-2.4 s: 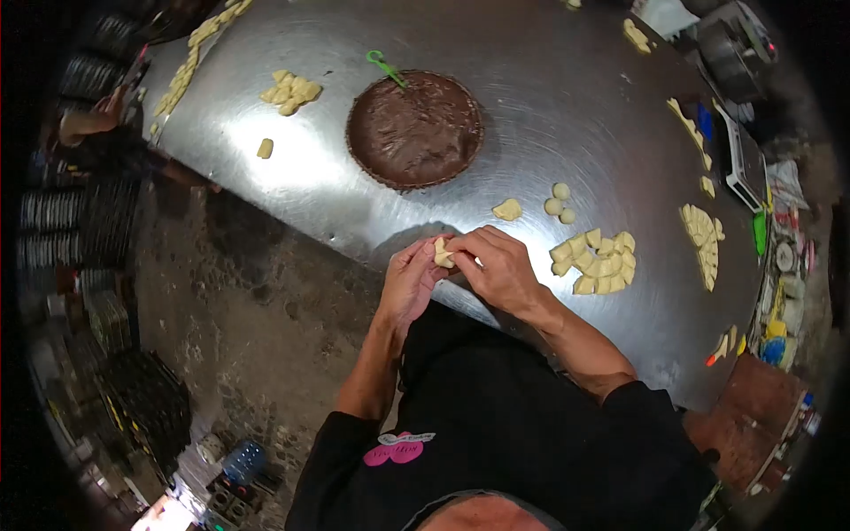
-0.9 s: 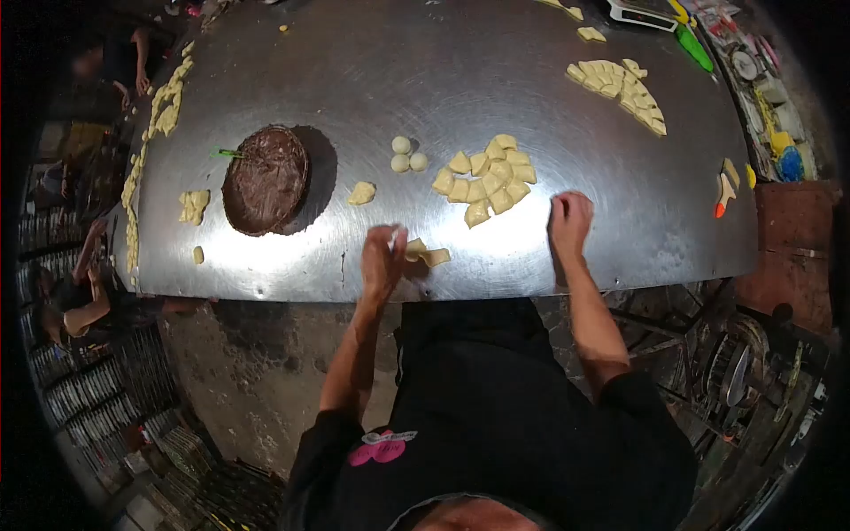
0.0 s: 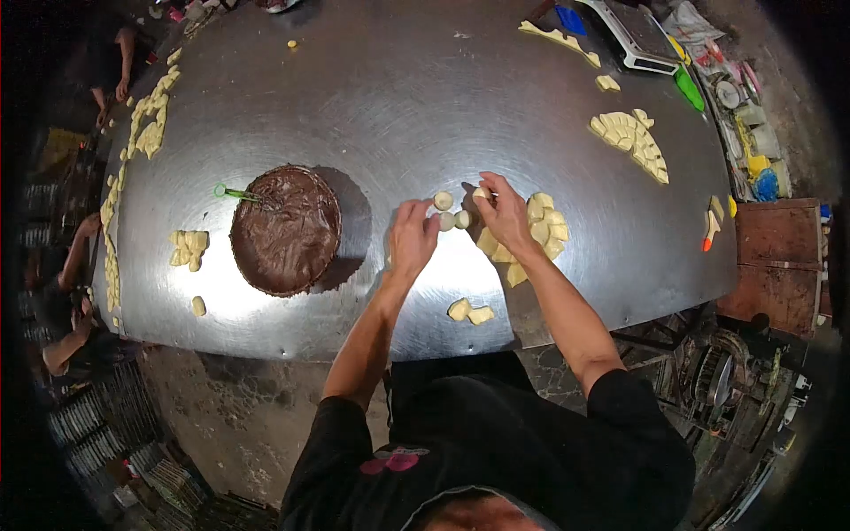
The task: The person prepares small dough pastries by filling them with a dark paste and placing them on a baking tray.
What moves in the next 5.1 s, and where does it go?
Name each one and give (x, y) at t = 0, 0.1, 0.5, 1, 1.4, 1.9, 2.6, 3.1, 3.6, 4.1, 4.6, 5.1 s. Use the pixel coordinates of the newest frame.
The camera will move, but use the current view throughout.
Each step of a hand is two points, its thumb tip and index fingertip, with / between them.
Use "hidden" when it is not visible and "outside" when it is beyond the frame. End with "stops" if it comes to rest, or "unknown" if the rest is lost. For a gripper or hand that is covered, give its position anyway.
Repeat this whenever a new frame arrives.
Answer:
small filled dough ball: (481, 194) (475, 189) (461, 202) (452, 254) hidden hidden (411, 180) stops
cluster of dough balls: (449, 214) (449, 214) (452, 213) (444, 265) (433, 264) (399, 196) (409, 193) stops
pale dough piece: (458, 311) (458, 311) (458, 311) (458, 311) (458, 311) (362, 331) (468, 299) (371, 297) (296, 273) (317, 313) (425, 323) (391, 336)
left hand: (437, 220)/(433, 203) (443, 199)/(441, 175) (442, 224)/(444, 176) (443, 282)/(432, 233) (450, 318)/(441, 305) (360, 327)/(352, 320) (455, 301)/(448, 284) (391, 328)/(386, 307) (321, 367)/(317, 353) (319, 332)/(322, 313) (423, 336)/(416, 325) (385, 338)/(382, 321)
right hand: (479, 198)/(484, 174) (475, 192)/(479, 168) (464, 219)/(459, 182) (454, 282)/(447, 238) (443, 282)/(436, 269) (396, 208)/(391, 186) (477, 303)/(477, 291) (370, 302)/(366, 262) (300, 269)/(281, 268) (322, 311)/(298, 307) (445, 327)/(427, 302) (402, 333)/(397, 325)

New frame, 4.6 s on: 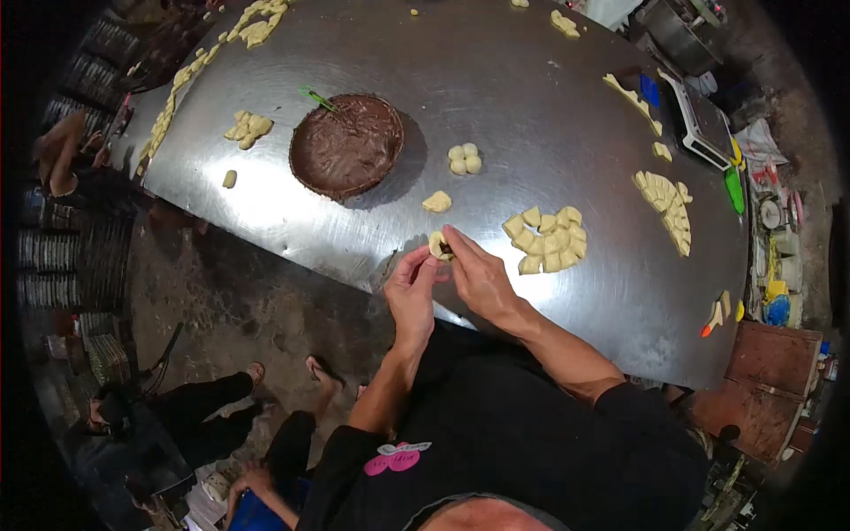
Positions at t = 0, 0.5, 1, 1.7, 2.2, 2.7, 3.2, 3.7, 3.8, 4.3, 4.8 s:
pale dough piece: (441, 246) (409, 246) (394, 246) (573, 304) (536, 282) (494, 257) (449, 232) stops
pale dough piece: hidden hidden hidden (485, 287) (480, 287) (422, 271) (430, 296) (518, 280) (527, 281) (515, 289) (436, 214)
left hand: (433, 259)/(431, 248) (397, 249)/(401, 234) (385, 238)/(400, 223) (490, 301)/(491, 287) (487, 291)/(478, 287) (436, 277)/(421, 260) (430, 295)/(428, 280) (502, 277)/(512, 267) (498, 273)/(502, 253) (512, 285)/(517, 270) (448, 267)/(429, 233)
right hand: (456, 259)/(451, 226) (417, 246)/(415, 237) (394, 239)/(395, 229) (581, 324)/(580, 319) (586, 271)/(586, 272) (573, 313)/(574, 305) (450, 242)/(445, 225) (533, 280)/(526, 271) (540, 283)/(535, 274) (535, 292)/(532, 282) (439, 211)/(440, 188)

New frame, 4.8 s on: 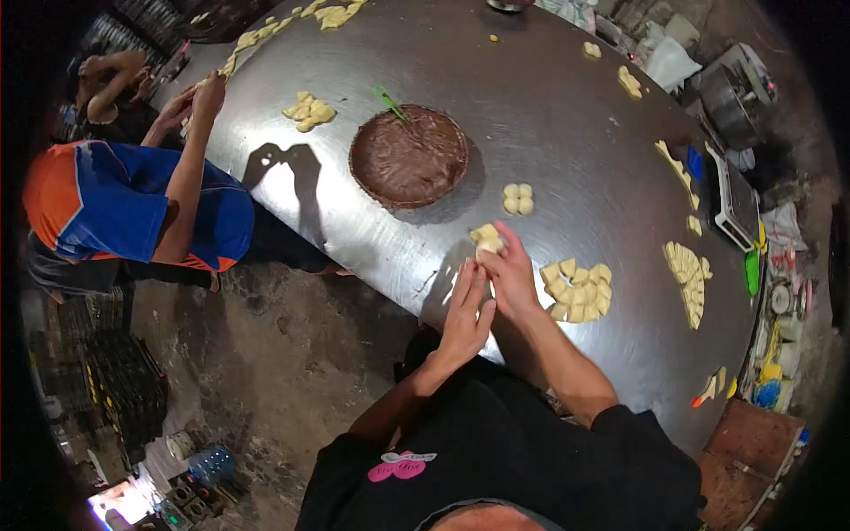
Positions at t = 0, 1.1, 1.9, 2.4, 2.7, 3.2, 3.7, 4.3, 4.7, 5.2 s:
pale dough piece: (487, 247) (430, 234) (516, 327) (469, 294) (484, 297) (580, 353) (580, 354) (581, 354) (582, 355) (509, 276)
pale dough piece: (483, 232) (483, 232) (483, 232) (483, 232) (483, 232) (483, 232) (490, 243) (481, 298) (479, 301) (487, 311)
left hand: (490, 301)/(481, 266) (408, 238)/(417, 227) (521, 329)/(524, 324) (463, 290)/(472, 279) (487, 295)/(499, 284) (537, 327)/(541, 320) (492, 240)/(483, 225) (476, 305)/(476, 293) (468, 307)/(480, 300) (488, 315)/(486, 310)
right hand: (495, 247)/(498, 224) (431, 223)/(413, 212) (544, 335)/(546, 323) (486, 307)/(487, 292) (503, 302)/(506, 290) (582, 369)/(588, 364) (602, 346)/(603, 345) (597, 363)/(597, 361) (585, 357)/(593, 347) (528, 302)/(534, 283)

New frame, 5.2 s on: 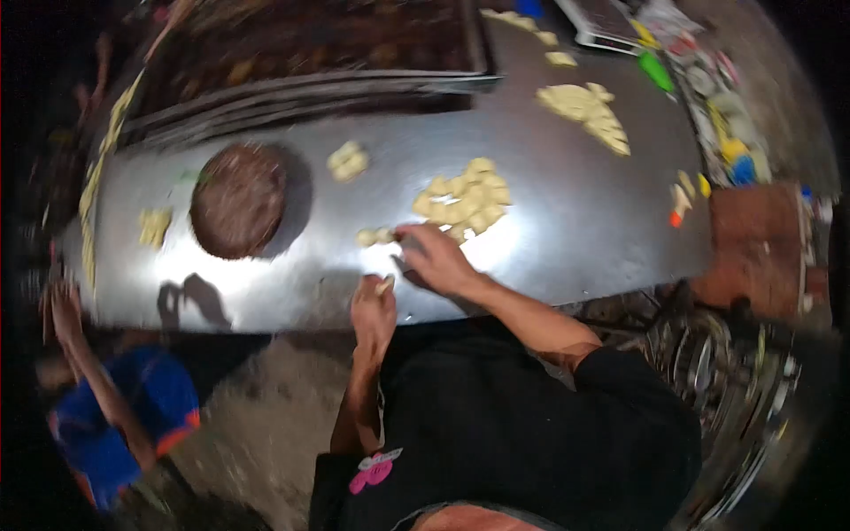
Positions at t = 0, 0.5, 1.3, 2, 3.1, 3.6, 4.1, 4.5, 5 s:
pale dough piece: (384, 284) (477, 269) (332, 260) (247, 232) (391, 261) (356, 276) (371, 271) (518, 249) (537, 261)
cut dough wedge: (456, 235) (456, 235) (456, 235) (456, 235) (456, 235) (456, 235) (456, 235) (456, 235) (443, 264)
left hand: (386, 288)/(382, 284) (473, 271)/(464, 263) (343, 280)/(331, 261) (269, 341)/(263, 329) (378, 280)/(375, 270) (353, 285)/(353, 264) (365, 271)/(376, 252) (455, 264)/(446, 248) (443, 266)/(439, 259)
right hand: (408, 254)/(403, 231) (489, 265)/(478, 254) (337, 250)/(333, 229) (249, 228)/(238, 233) (410, 272)/(392, 240) (367, 274)/(357, 263) (380, 273)/(380, 264) (522, 264)/(522, 257) (537, 262)/(535, 256)

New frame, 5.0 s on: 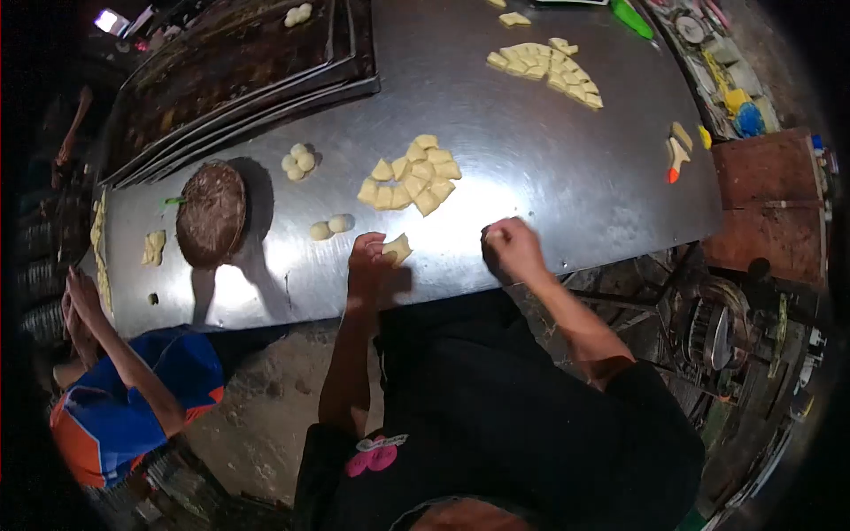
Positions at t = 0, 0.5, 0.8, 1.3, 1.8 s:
pale dough piece: (495, 236) (423, 242) (451, 238) hidden hidden
cut dough wedge: (396, 250) (395, 255) (354, 253) (326, 275) (345, 267)
left hand: (390, 252)/(386, 245) (399, 255)/(398, 244) (358, 253)/(352, 247) (332, 270)/(327, 262) (342, 268)/(336, 253)
right hand: (495, 237)/(492, 231) (412, 255)/(411, 248) (448, 236)/(448, 231) (492, 239)/(493, 240) (477, 199)/(478, 197)

